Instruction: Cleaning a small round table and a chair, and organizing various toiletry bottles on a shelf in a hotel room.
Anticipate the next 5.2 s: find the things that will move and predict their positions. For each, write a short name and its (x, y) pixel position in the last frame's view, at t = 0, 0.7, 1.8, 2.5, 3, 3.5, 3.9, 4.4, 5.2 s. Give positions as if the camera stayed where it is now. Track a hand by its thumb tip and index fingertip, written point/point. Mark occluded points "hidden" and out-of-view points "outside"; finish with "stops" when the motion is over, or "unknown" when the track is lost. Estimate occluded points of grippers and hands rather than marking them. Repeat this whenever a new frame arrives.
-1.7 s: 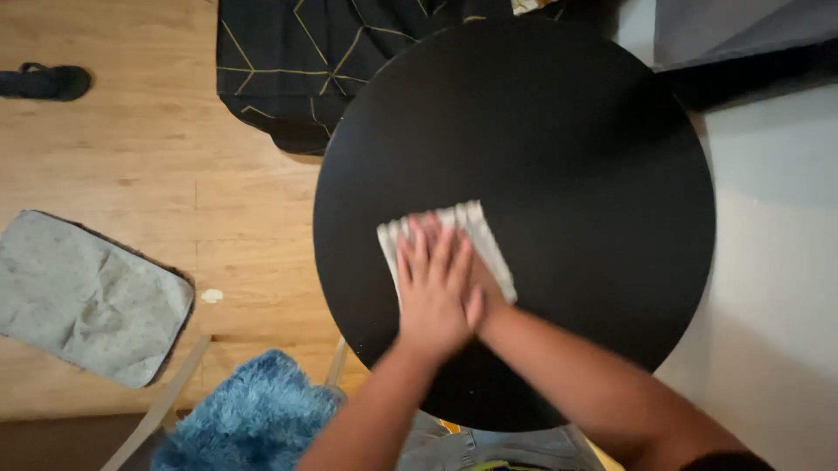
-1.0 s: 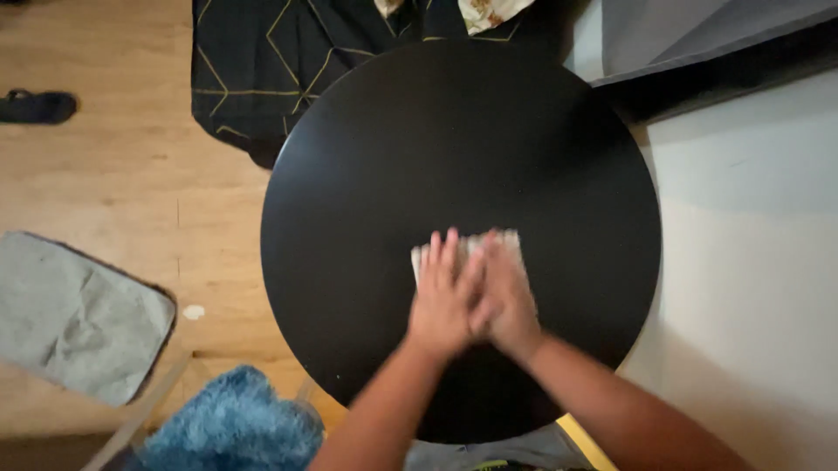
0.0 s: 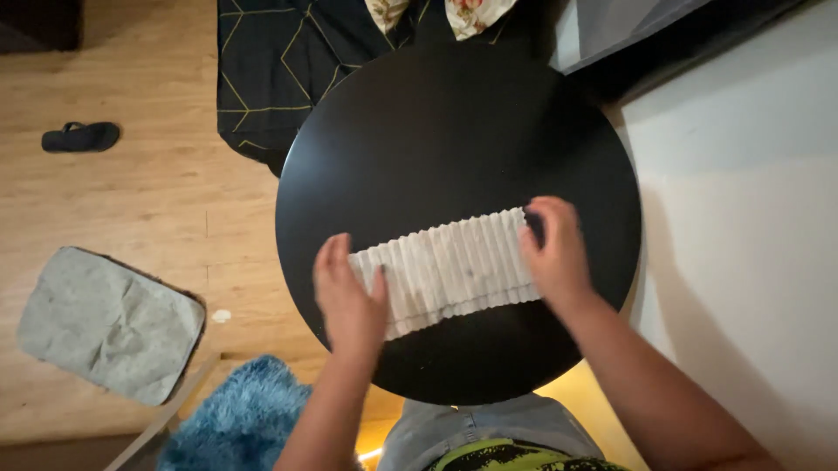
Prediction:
white ribbed cleaning cloth: (445, 272) (465, 278) (360, 132) (429, 236) (494, 243) (523, 233) (526, 232) (525, 230) (388, 313)
left hand: (379, 272)/(345, 235) (459, 298)/(463, 254) (364, 152)/(334, 112) (429, 257)/(408, 217) (492, 266)/(474, 225) (518, 255)/(504, 213) (518, 254)/(508, 210) (517, 254)/(511, 211) (386, 315)/(367, 292)
right hand: (523, 231)/(529, 209) (465, 285)/(473, 243) (364, 126)/(380, 71) (437, 236)/(451, 183) (503, 230)/(531, 183) (534, 217)/(572, 172) (538, 216)/(577, 175) (535, 215)/(573, 174) (399, 302)/(379, 277)

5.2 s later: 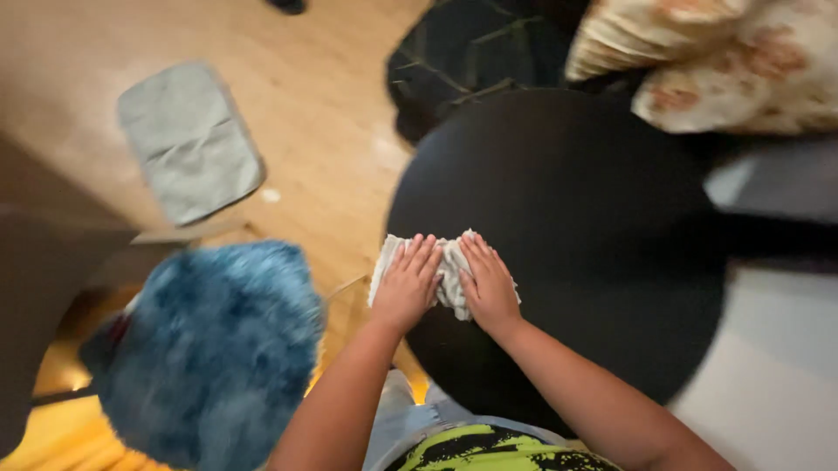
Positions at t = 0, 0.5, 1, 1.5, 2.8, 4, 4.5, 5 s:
white ribbed cleaning cloth: (444, 275) (305, 289) (218, 300) (119, 289) outside (58, 264) (48, 265) (49, 257)
gray chair with fluffy blue seat cushion: (209, 353) (209, 353) (209, 353) (209, 353) (220, 323) (243, 339) (231, 342) (246, 340)
left hand: (440, 275)/(441, 246) (300, 300)/(282, 275) (233, 298)/(206, 278) (139, 293)/(98, 275) (29, 302)/outside (110, 201)/(89, 235) (75, 182)/(74, 231) (181, 284)/(175, 294)
right hand: (459, 273)/(459, 242) (322, 274)/(308, 244) (234, 279)/(214, 253) (123, 264)/(88, 241) (11, 252)/outside (31, 268)/(38, 262) (7, 262)/(11, 263) (35, 229)/(13, 240)

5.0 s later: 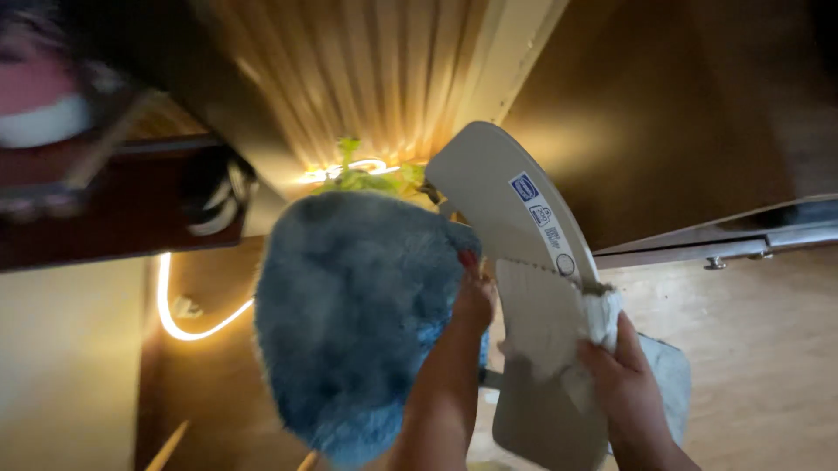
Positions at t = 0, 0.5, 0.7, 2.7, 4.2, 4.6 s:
white ribbed cleaning cloth: (560, 321) (556, 335) (567, 335) hidden (509, 433) outside
gray chair with fluffy blue seat cushion: (373, 324) (373, 302) (382, 299) hidden (385, 426) outside
small red spray bottle with white cap: (471, 264) hidden hidden hidden outside outside
left hand: (484, 296)/(482, 281) (469, 282)/(469, 264) (474, 276)/(469, 261) (489, 282)/(494, 273) outside outside

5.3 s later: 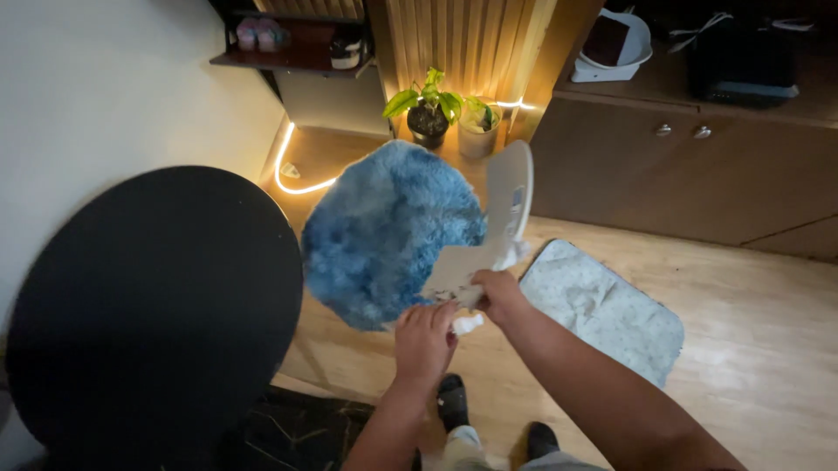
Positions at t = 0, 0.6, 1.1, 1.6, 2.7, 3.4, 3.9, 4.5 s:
white ribbed cleaning cloth: (469, 272) (608, 315) (738, 300) (509, 332) (288, 110) (349, 150) (319, 153) (304, 170)
gray chair with fluffy blue seat cushion: (395, 235) (518, 261) (599, 301) (599, 301) hidden hidden hidden hidden
small red spray bottle with white cap: (458, 326) (606, 377) (638, 325) (450, 317) (297, 151) (332, 162) (326, 176) (310, 181)
left hand: (451, 335)/(456, 304) (595, 385)/(603, 363) (665, 359)/(651, 318) (481, 322)/(470, 320) (322, 146)/(311, 147) (341, 155)/(336, 164) (331, 162)/(330, 170) (316, 176)/(311, 183)
right hand: (470, 286)/(471, 275) (614, 344)/(604, 326) (718, 337)/(717, 302) (500, 311)/(508, 261) (279, 113)/(291, 115) (340, 139)/(348, 152) (319, 160)/(326, 162) (336, 175)/(343, 179)

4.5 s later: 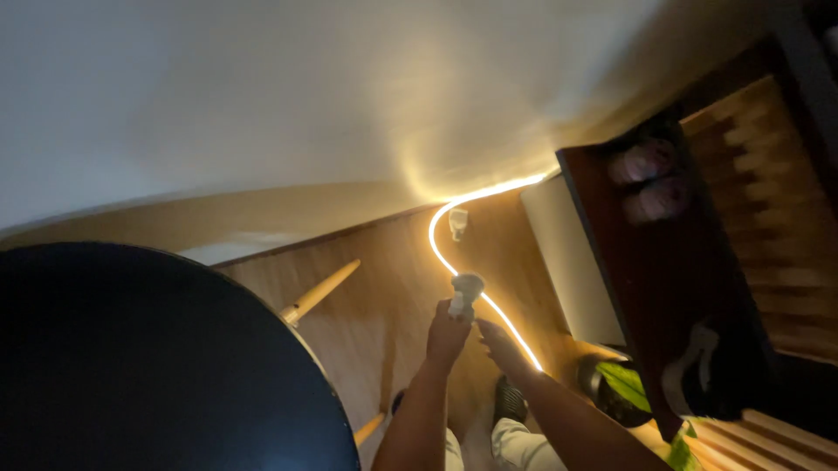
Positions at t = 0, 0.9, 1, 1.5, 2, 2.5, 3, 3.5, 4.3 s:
white ribbed cleaning cloth: (467, 289) (402, 269) (404, 269) (403, 268) (408, 228) (353, 265) hidden outside (291, 455)
small red spray bottle with white cap: (456, 309) (421, 286) (422, 287) (417, 286) (421, 270) outside hidden (91, 446) (207, 341)
white squeeze tube: (458, 224) (458, 224) (458, 224) (456, 236) (437, 234) (406, 446) hidden outside outside
left hand: (467, 318)/(454, 307) (440, 293)/(418, 278) (440, 292)/(419, 281) (433, 288)/(415, 281) (408, 252)/(424, 246) (327, 337)/(372, 240) unknown
right hand: (485, 321)/(484, 317) (443, 279)/(446, 260) (447, 272)/(447, 251) (446, 262)/(451, 247) (445, 265)/(451, 250) (469, 436)/(464, 342) outside (217, 394)/(192, 315) (230, 341)/(229, 287)

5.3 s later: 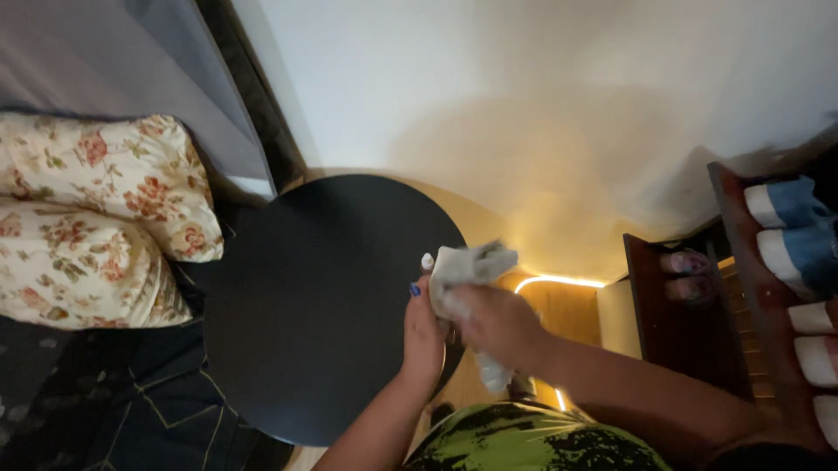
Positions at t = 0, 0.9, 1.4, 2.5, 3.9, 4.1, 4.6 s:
white ribbed cleaning cloth: (474, 281) (466, 336) (443, 340) (434, 356) (466, 330) (458, 331) (455, 345)
small red spray bottle with white cap: (427, 266) (427, 266) (427, 266) (427, 266) (427, 266) (418, 263) (416, 280)
white squeeze tube: (448, 272) (436, 291) (430, 287) (371, 297) (388, 288) (387, 290) (397, 282)
left hand: (416, 290)/(442, 283) (410, 304)/(448, 304) (402, 307)/(433, 305) (346, 296)/(392, 284) (385, 301)/(382, 287) (384, 302)/(380, 288) (394, 294)/(391, 278)
right hand: (457, 318)/(458, 293) (459, 311)/(453, 280) (441, 321)/(439, 303) (429, 339)/(424, 325) (441, 311)/(419, 286) (432, 309)/(409, 275) (434, 325)/(411, 294)

